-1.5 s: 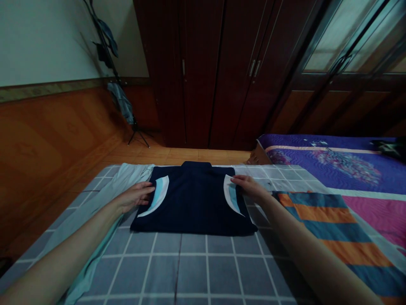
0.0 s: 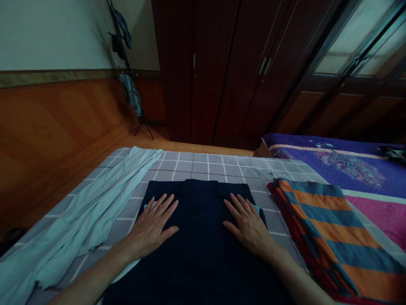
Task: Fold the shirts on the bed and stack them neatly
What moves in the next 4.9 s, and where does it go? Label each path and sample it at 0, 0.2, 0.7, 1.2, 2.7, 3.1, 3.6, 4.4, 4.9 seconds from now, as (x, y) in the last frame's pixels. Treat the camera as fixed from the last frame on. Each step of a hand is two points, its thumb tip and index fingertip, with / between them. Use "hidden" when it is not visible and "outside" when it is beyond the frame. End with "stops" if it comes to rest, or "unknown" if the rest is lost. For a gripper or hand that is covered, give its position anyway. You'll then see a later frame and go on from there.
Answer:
navy shirt with white and blue trim: (200, 237) (201, 235) (201, 235) (201, 235) (201, 235) (201, 235) (201, 237) (166, 241) (168, 223)
left hand: (176, 228)/(180, 203) (174, 230)/(176, 200) (179, 238)/(184, 206) unknown

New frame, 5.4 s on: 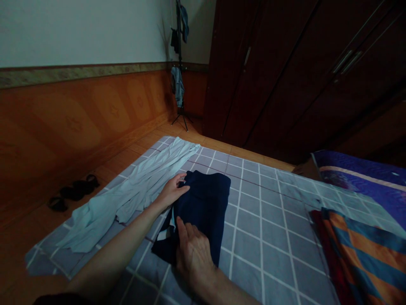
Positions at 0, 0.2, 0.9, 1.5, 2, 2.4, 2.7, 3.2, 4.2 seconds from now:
left hand: (189, 188)/(188, 176) (190, 186)/(191, 173) (186, 186)/(194, 175) (183, 187)/(192, 173) (205, 198)/(211, 183) (226, 203)/(226, 184) (230, 204)/(229, 186) (240, 206)/(239, 190) (178, 188)/(178, 189)
right hand: (183, 252)/(176, 222) (185, 251)/(181, 217) (178, 258)/(170, 249) (173, 262)/(169, 255) (175, 253)/(184, 219) (156, 297)/(158, 252) (156, 291)/(157, 255) (159, 276)/(155, 250) (156, 304)/(158, 255)

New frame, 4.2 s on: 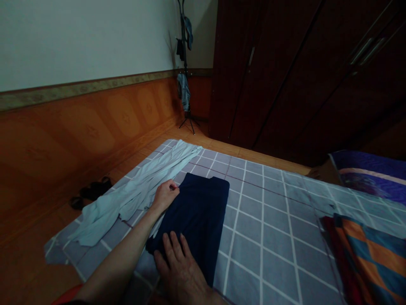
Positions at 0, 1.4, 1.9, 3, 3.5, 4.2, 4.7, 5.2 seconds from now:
left hand: (177, 189)/(177, 190) (185, 186)/(185, 183) (183, 187)/(187, 177) (183, 220)/(192, 202) (202, 224)/(205, 198) (186, 278)/(199, 231) (187, 190)/(185, 177) (198, 175)/(196, 176)
right hand: (149, 300)/(154, 253) (153, 282)/(154, 255) (163, 275)/(165, 238) (189, 238)/(194, 207) (208, 197)/(216, 181) (200, 295)/(197, 264) (217, 264)/(221, 241) (199, 272)/(203, 278)

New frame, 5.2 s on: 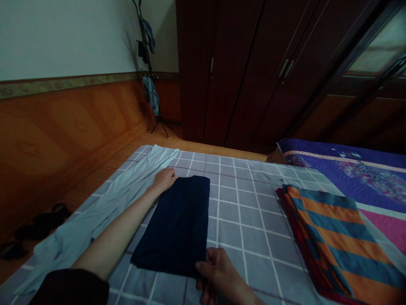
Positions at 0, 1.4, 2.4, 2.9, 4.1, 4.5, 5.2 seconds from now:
navy shirt with white and blue trim: (178, 222) (216, 236) outside outside outside outside (299, 207)
left hand: (179, 176)/(177, 177) (212, 189)/(206, 184) (324, 203)/(328, 192) (332, 197)/(345, 192) (354, 295)/(367, 285) (350, 294)/(363, 282) (352, 304)/(358, 288)
right hand: (193, 264)/(198, 268) (253, 278)/(243, 275) outside outside (373, 217)/(380, 216) (316, 199)/(319, 205) (314, 202)/(330, 195)

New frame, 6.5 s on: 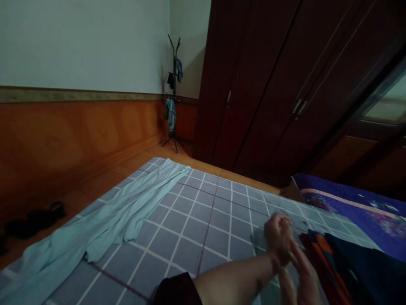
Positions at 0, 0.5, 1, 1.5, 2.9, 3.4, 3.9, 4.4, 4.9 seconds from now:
light grey shirt: (108, 220) (106, 217) (220, 233) (230, 268) (230, 236) (228, 235) (232, 241) (234, 227) (230, 227)
left hand: (285, 222)/(293, 222) (170, 194)/(169, 190) (266, 303)/(259, 276) (205, 238)/(210, 215) (205, 251)/(210, 235) (203, 222)/(198, 230) (210, 235)/(206, 232) (181, 196)/(186, 193) (190, 218)/(193, 219)
right hand: (281, 271)/(293, 248) (253, 254)/(253, 241) (261, 258)/(252, 247) (268, 255)/(266, 253) (297, 252)/(294, 254) (255, 264)/(250, 268) (282, 246)/(277, 255) (304, 252)/(300, 257) (291, 251)/(286, 254)

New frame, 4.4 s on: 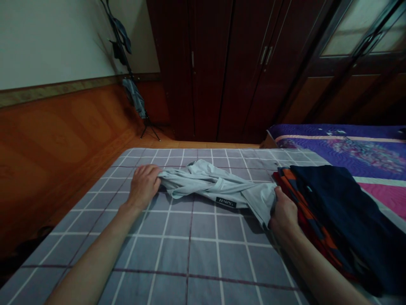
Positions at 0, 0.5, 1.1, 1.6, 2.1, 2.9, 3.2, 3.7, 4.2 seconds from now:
light grey shirt: (209, 186) (207, 187) (201, 193) (205, 198) (207, 199) (210, 194) (214, 193) (217, 186) (221, 174)
left hand: (159, 177)/(164, 172) (174, 193)/(177, 194) (200, 205)/(193, 211) (203, 226)/(201, 220) (210, 223)/(207, 229) (166, 181)/(167, 174) (176, 183)/(175, 185) (236, 247)/(226, 199) (209, 186)/(213, 182)
right hand: (274, 185)/(272, 190) (263, 188)/(261, 192) (235, 215)/(243, 196) (225, 210)/(225, 220) (218, 231)/(215, 205) (242, 203)/(246, 210) (255, 191)/(249, 191) unknown

